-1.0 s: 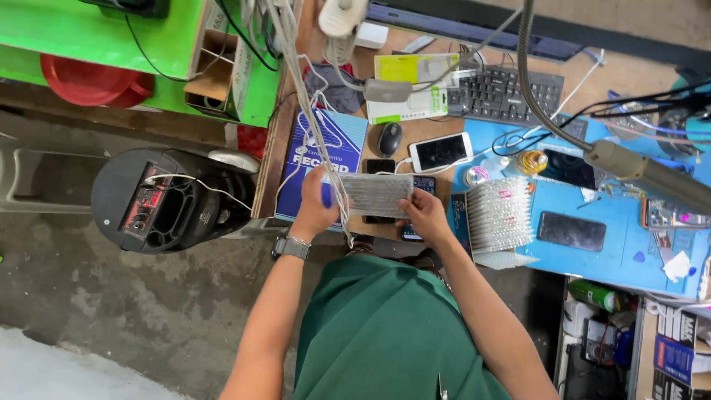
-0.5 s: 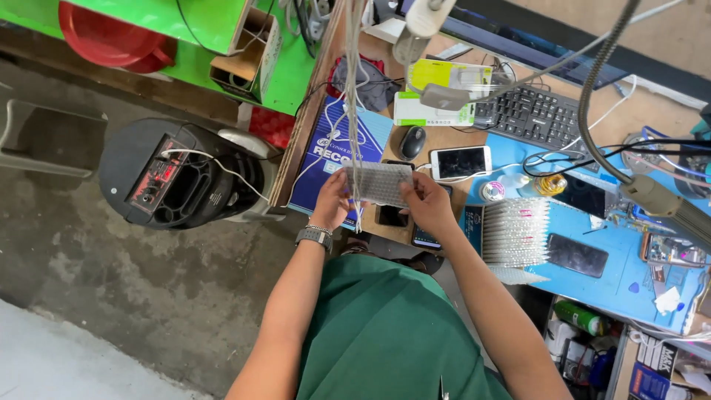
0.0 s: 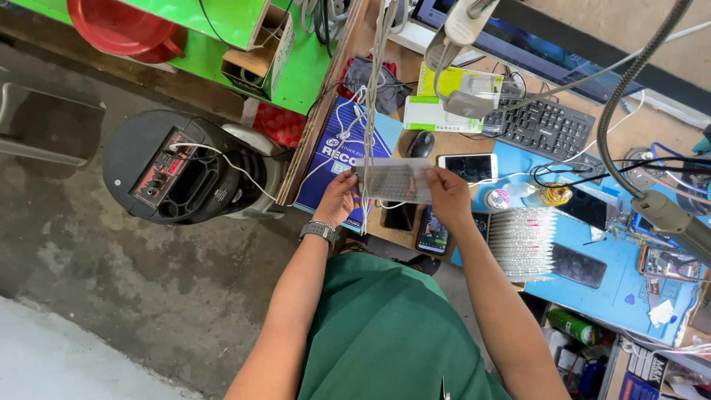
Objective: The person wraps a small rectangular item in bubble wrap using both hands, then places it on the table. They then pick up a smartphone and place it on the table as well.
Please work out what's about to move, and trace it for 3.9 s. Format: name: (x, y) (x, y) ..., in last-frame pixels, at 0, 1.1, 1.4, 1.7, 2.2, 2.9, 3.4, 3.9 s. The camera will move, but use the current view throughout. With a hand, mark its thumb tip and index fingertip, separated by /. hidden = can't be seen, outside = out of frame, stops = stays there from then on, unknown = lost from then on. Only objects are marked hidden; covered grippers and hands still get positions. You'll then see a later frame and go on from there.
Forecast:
clear bubble wrap sleeve: (394, 180) (361, 178) stops
grey metal-backed phone screen panel: (390, 180) (303, 227) (348, 243) (368, 250) (426, 234) (596, 304) (589, 270) (588, 271)
dark smartphone with lit screen: (433, 229) (433, 229) (440, 216) (443, 216) (484, 287) outside outside (650, 391)
left hand: (360, 176)/(359, 171) (265, 206)/(266, 203) (331, 202)/(331, 210) (371, 217)/(370, 219) (434, 214)/(431, 212) (615, 294)/(600, 287) (602, 254)/(592, 249) (604, 260)/(586, 247)
right hand: (428, 172)/(423, 171) (400, 208)/(413, 202) (417, 238)/(464, 229) (422, 235)/(467, 226) (471, 336)/(478, 289) outside/(620, 391) outside outside/(641, 386)

